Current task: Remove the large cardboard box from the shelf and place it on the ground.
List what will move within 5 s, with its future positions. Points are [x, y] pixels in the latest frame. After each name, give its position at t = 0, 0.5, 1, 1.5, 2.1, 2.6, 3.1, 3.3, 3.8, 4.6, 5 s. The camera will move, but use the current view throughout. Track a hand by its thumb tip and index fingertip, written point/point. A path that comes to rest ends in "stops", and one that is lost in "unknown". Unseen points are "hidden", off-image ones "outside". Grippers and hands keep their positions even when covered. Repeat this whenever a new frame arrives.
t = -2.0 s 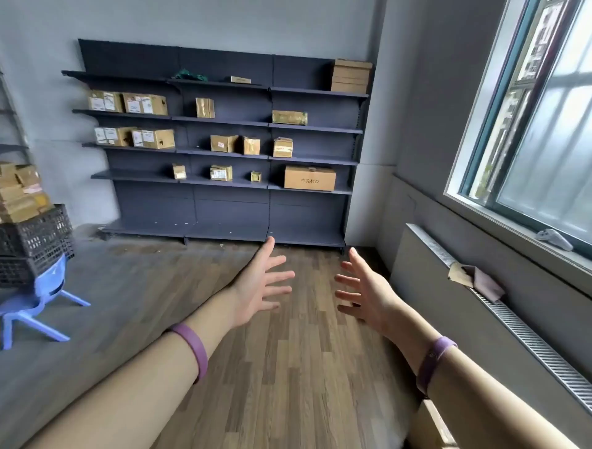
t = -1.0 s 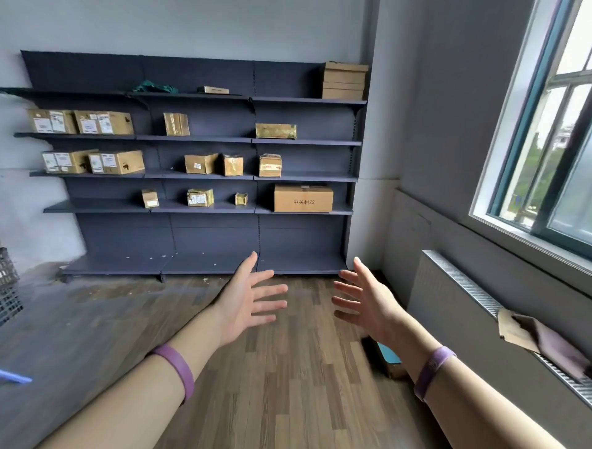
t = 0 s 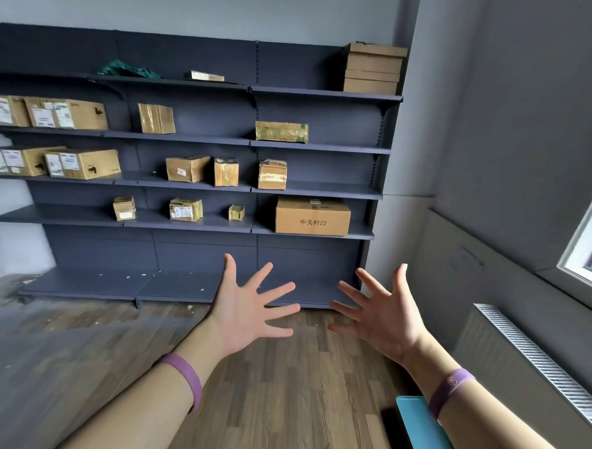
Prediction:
large flat cardboard box with handwriting: [313, 217] [313, 217] [313, 217] [313, 217] [313, 217] [313, 217] [313, 217] [314, 219] [313, 218] [314, 224] [328, 223]
left hand: [232, 251]/[276, 262] [270, 214]/[283, 228] [300, 201]/[298, 206] [304, 202]/[295, 198] [295, 197]/[287, 193] [298, 197]/[288, 199] [291, 206]/[278, 204] [291, 206]/[278, 206] [293, 206]/[280, 206] [284, 223]/[271, 221] [294, 223]/[282, 219]
right hand: [398, 261]/[352, 266] [349, 214]/[327, 225] [337, 203]/[338, 211] [324, 204]/[331, 199] [315, 204]/[325, 197] [328, 204]/[336, 206] [339, 209]/[346, 210] [338, 209]/[345, 210] [338, 211]/[345, 211] [343, 234]/[356, 231] [357, 238]/[372, 234]

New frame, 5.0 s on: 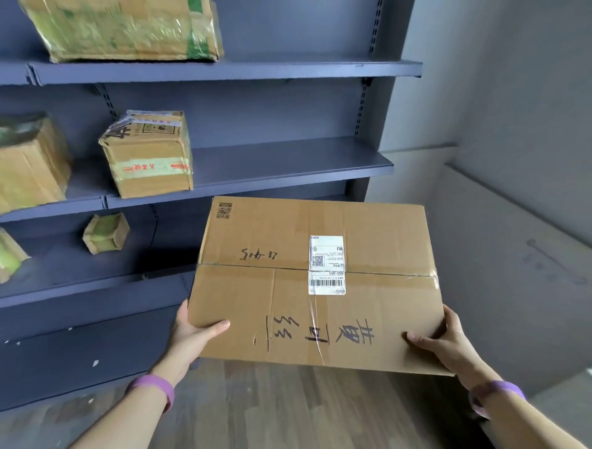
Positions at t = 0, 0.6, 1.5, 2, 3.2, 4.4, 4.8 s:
large flat cardboard box with handwriting: [316, 280] [570, 364] outside outside outside outside outside
left hand: [231, 323]/[197, 300] [448, 355]/[400, 300] [579, 431]/[551, 373] outside/[509, 407] outside/[473, 441] outside/[456, 429] outside/[477, 432]
right hand: [405, 337]/[430, 305] outside outside outside outside outside outside

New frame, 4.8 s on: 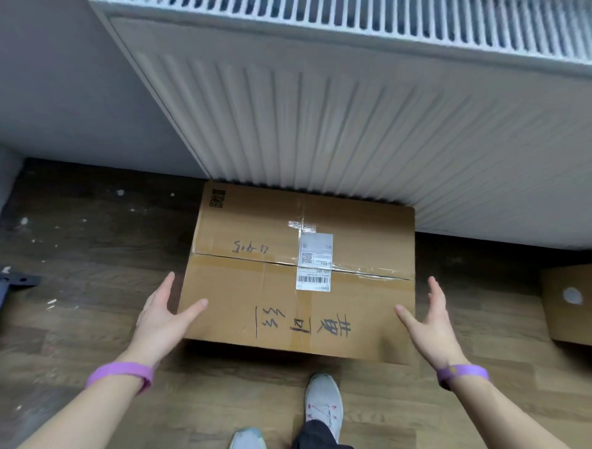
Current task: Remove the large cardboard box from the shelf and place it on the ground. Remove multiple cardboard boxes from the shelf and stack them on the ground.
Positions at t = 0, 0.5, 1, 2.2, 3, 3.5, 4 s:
left hand: [207, 300]/[174, 270] outside unknown
right hand: [396, 307]/[429, 277] [383, 306]/[440, 213] unknown

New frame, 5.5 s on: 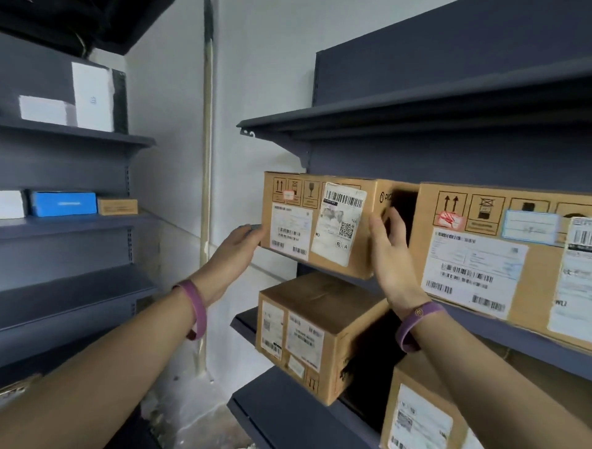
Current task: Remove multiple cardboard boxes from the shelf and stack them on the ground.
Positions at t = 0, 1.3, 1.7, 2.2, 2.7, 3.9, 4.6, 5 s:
PICO cardboard box with white labels and small red sticker: [324, 222] [281, 234] [218, 270] hidden hidden hidden hidden hidden
left hand: [266, 221]/[271, 228] [194, 205]/[216, 218] [55, 222]/[93, 244] unknown
right hand: [372, 213]/[388, 204] [341, 227]/[322, 228] [343, 288]/[306, 267] unknown

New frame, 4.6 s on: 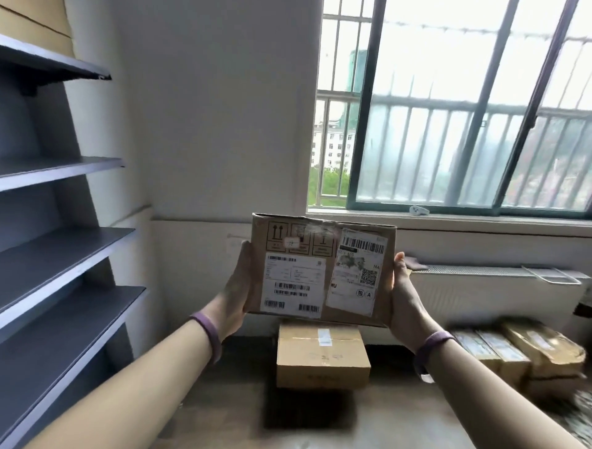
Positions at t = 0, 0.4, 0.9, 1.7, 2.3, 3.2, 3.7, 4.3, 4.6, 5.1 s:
PICO cardboard box with white labels and small red sticker: [321, 270] [338, 234] [329, 232] [305, 262] [302, 286] [303, 286] [301, 282] [301, 282] [301, 282] hidden
left hand: [252, 240]/[291, 249] [288, 216]/[314, 228] [295, 221]/[311, 237] [284, 253]/[294, 261] [285, 274]/[293, 283] [284, 279]/[291, 285] [283, 259]/[279, 272] [283, 198]/[279, 205] [255, 181]/[248, 182] [152, 221]/[111, 218]
right hand: [399, 253]/[360, 259] [385, 227]/[360, 234] [358, 226]/[343, 236] [328, 258]/[319, 267] [324, 283]/[317, 291] [321, 280]/[315, 287] [320, 261]/[321, 271] [299, 201]/[295, 205] [263, 183]/[255, 182] [145, 213]/[115, 203]

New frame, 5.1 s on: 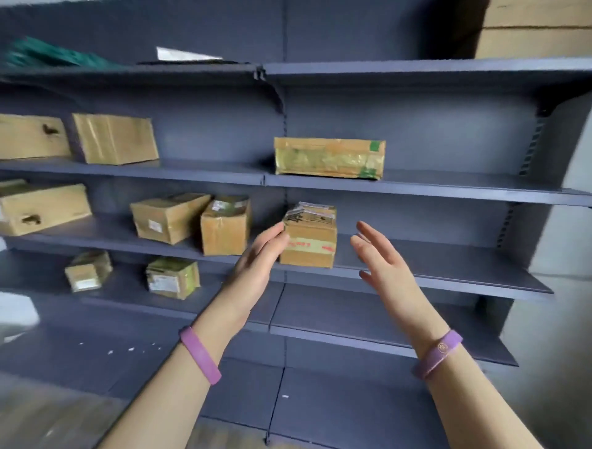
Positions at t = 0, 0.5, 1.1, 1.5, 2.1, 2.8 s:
left hand: [285, 235]/[291, 219] outside/[9, 205] outside outside outside outside
right hand: [350, 237]/[354, 217] [75, 213]/[95, 197] outside/[1, 169] outside outside outside

